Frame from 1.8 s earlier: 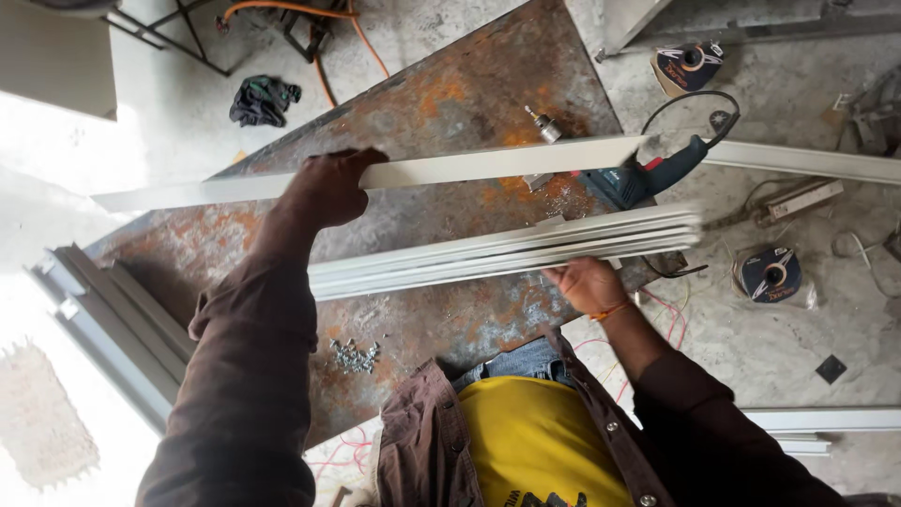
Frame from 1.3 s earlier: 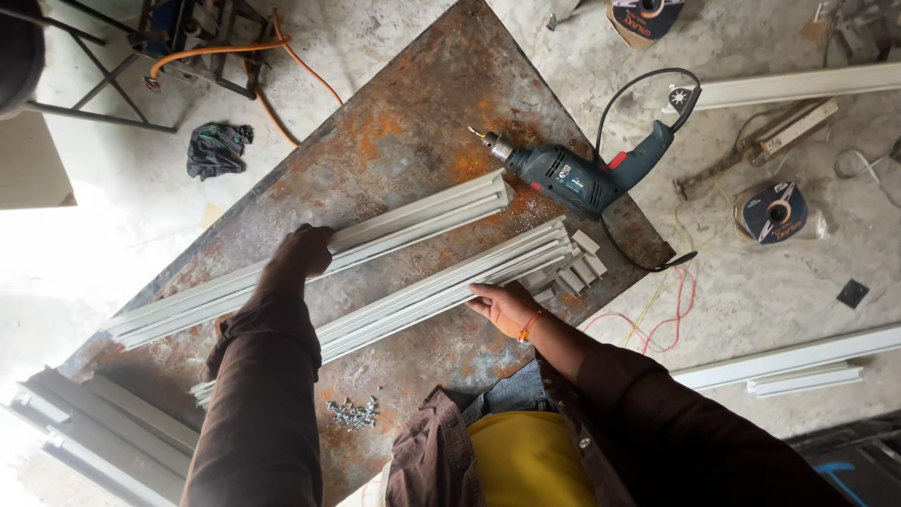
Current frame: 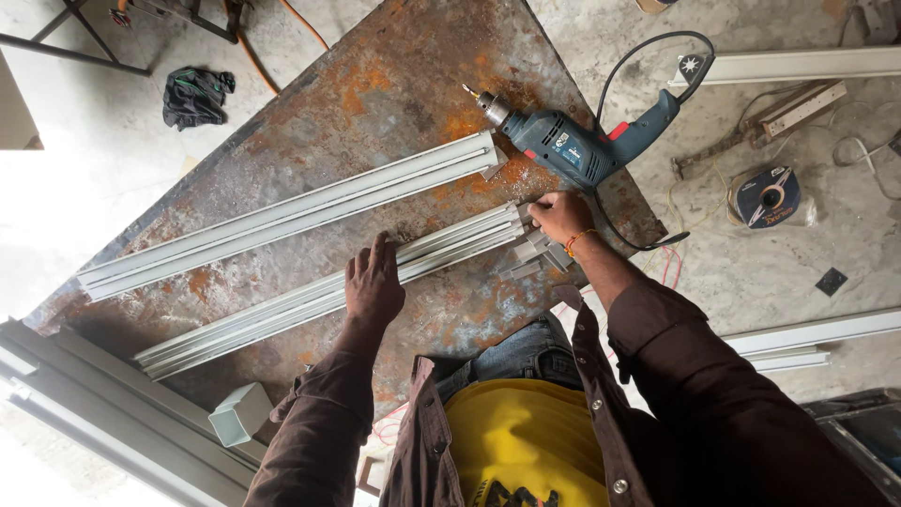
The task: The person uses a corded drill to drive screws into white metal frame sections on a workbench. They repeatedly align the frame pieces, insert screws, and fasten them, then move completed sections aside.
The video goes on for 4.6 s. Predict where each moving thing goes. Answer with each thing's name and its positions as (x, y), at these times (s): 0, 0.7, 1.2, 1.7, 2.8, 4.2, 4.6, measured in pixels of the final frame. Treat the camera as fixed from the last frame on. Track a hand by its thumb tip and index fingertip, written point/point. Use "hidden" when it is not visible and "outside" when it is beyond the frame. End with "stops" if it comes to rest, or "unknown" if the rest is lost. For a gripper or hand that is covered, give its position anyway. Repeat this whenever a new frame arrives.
small metal corner cleat: hidden (520, 161) (501, 176) (490, 166) stops
small silver angle plate: hidden hidden hidden (559, 228) (535, 217) hidden (519, 220)
small silver angle plate: hidden hidden hidden hidden hidden (513, 213) (502, 157)
left hand: (390, 279)/(391, 241) (395, 227)/(369, 174) (349, 223)/(348, 192) (383, 238)/(370, 200) (419, 276)/(407, 238) (409, 211)/(391, 163) (393, 190)/(395, 160)
right hand: (530, 206)/(533, 213) (518, 187)/(525, 159) (509, 180)/(515, 177) (549, 222)/(547, 213) (545, 227)/(554, 226) (517, 220)/(524, 204) (509, 161)/(516, 157)

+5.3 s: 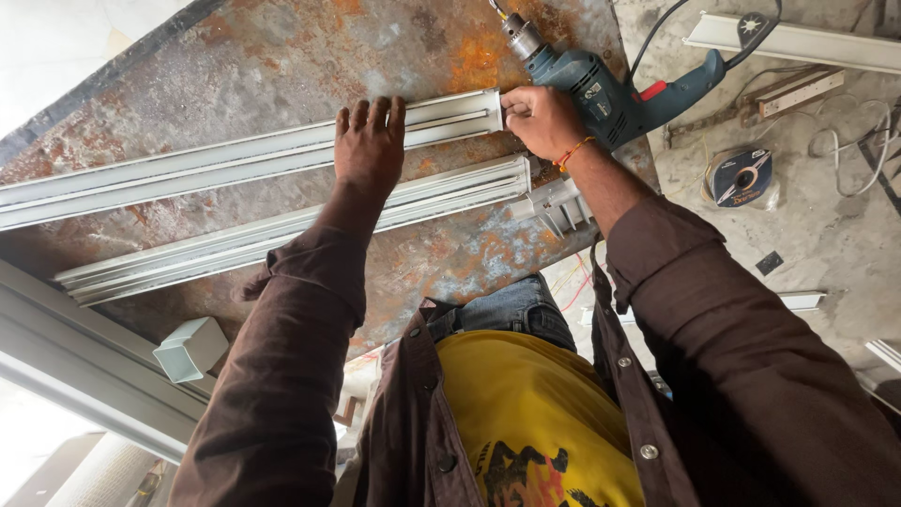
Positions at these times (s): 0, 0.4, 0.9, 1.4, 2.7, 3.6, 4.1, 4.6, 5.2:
blue corded drill: (591, 94) (584, 114) (589, 93) (668, 256) (661, 474) (695, 377) (739, 375) (670, 369) (611, 350)
small silver angle plate: (498, 110) (491, 157) stops
small screw: hidden hidden hidden hidden (536, 372) (592, 367) (636, 295) (575, 255) (529, 237)
left hand: (394, 135)/(397, 99) (419, 249)/(395, 213) (311, 356)/(261, 361) (284, 336)/(268, 332) (522, 358)/(534, 361) (580, 362)/(588, 366) (527, 304)/(540, 311) (500, 262)/(499, 214) (505, 256)/(539, 210)
right hand: (509, 117)/(503, 103) (616, 108)/(630, 83) (568, 138)/(613, 73) (626, 283)/(687, 253) outside/(659, 443) (745, 446)/(715, 408) (775, 449)/(745, 408) (689, 434)/(674, 403) (613, 416)/(640, 354)

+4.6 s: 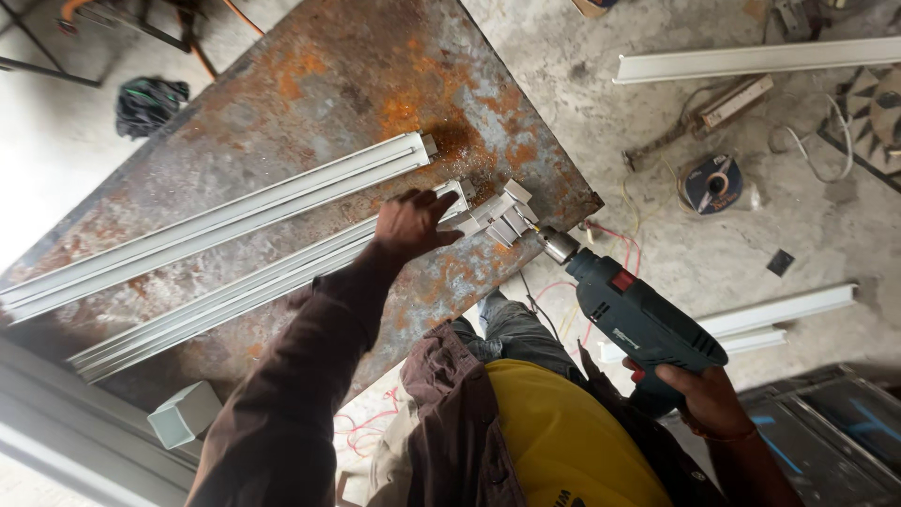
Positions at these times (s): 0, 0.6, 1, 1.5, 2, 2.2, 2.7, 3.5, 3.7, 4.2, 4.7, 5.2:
blue corded drill: (636, 315) (553, 277) (539, 270) (521, 254) (502, 248) (505, 251) (500, 252) (501, 246) (514, 287) (563, 220) (540, 225) (589, 293)
small screw: (525, 221) (468, 193) (466, 197) hidden hidden hidden hidden hidden hidden hidden hidden hidden
left hand: (459, 236)/(452, 194) (464, 233)/(487, 187) (466, 236)/(491, 195) (465, 236)/(489, 197) (463, 238)/(488, 198) (461, 233)/(495, 201) (463, 233)/(494, 205) (460, 237)/(487, 202) (467, 235)/(487, 185) (462, 226)/(447, 187) (465, 227)/(451, 186) (447, 233)/(451, 233)
right hand: (661, 367)/(645, 345) (562, 331)/(579, 273) (550, 319)/(574, 261) (526, 300)/(553, 241) (512, 306)/(521, 221) (519, 316)/(523, 224) (521, 328)/(512, 229) (542, 282)/(492, 239) (558, 349)/(518, 260) (558, 260)/(578, 231) (552, 260)/(563, 232) (604, 347)/(614, 294)

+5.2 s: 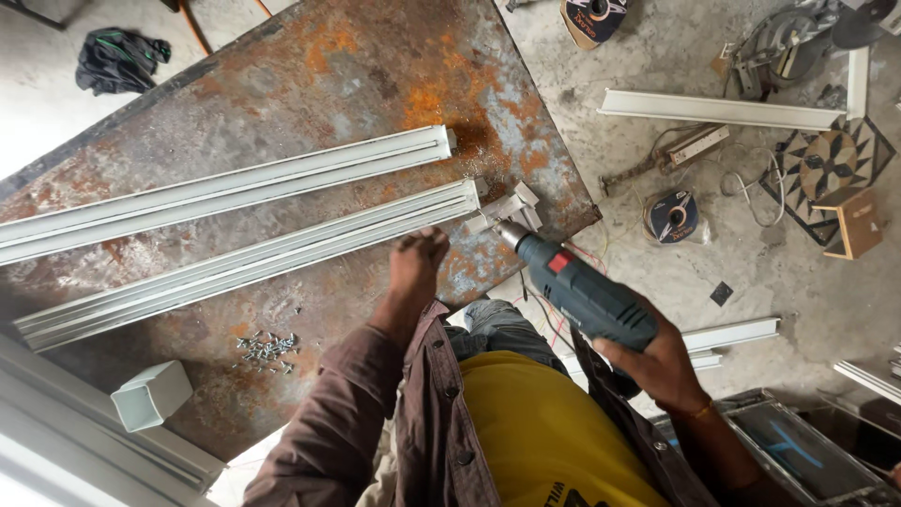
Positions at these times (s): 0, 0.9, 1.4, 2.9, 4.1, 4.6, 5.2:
blue corded drill: (583, 293) (566, 335) (556, 328) (533, 252) (508, 229) (514, 235) (510, 246)
small screw: hidden (453, 250) (453, 243) (459, 212) hidden hidden hidden
left hand: (432, 235)/(435, 236) (441, 237)/(450, 252) (446, 233)/(453, 247) (448, 243)/(431, 214) (443, 237)/(441, 231) (445, 238)/(440, 234) (452, 256)/(430, 227)
right hand: (599, 344)/(605, 294) (593, 400)/(594, 330) (579, 388)/(587, 319) (552, 294)/(564, 234) (546, 266)/(513, 198) (563, 278)/(513, 207) (572, 271)/(498, 229)

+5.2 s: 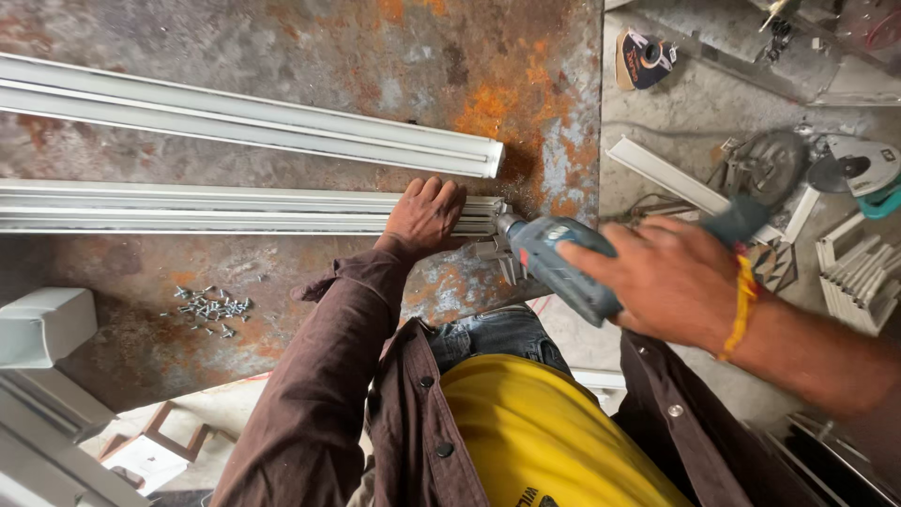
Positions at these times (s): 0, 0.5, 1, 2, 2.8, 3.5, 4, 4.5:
blue corded drill: (566, 263) (615, 359) (613, 393) (621, 330) (592, 315) (582, 292) (561, 236) (556, 225)
small screw: hidden hidden (501, 285) (555, 204) (516, 202) (508, 182) (496, 142) (492, 137)
left hand: (468, 237)/(455, 199) (443, 270)/(450, 265) (482, 273)/(490, 286) (464, 174)/(506, 137) (454, 162)/(501, 130) (464, 171)/(505, 140) (467, 169)/(501, 146) (470, 167)/(502, 148)
right hand: (620, 311)/(562, 243) (625, 420)/(646, 354) (625, 452)/(642, 383) (615, 386)/(643, 335) (587, 370)/(613, 319) (581, 349)/(610, 297) (561, 289)/(598, 232) (557, 277)/(593, 220)

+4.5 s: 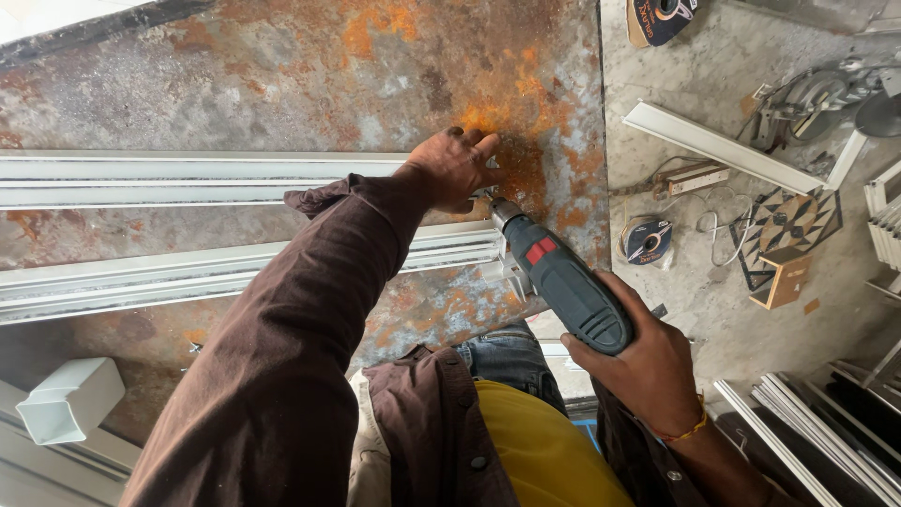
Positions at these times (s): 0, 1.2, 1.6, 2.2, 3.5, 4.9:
blue corded drill: (563, 282) (563, 283) (557, 268) (555, 283) (652, 420) (621, 337)
small screw: hidden hidden hidden hidden (522, 328) (525, 240)
left hand: (470, 205)/(501, 179) (486, 194)/(515, 186) (480, 205)/(512, 186) (474, 213)/(501, 149) (507, 323)/(517, 326) (436, 205)/(428, 160)
right hand: (568, 341)/(603, 271) (606, 366)/(579, 251) (600, 347)/(565, 243) (587, 349)/(558, 259) (672, 469)/(692, 405) (627, 398)/(659, 333)

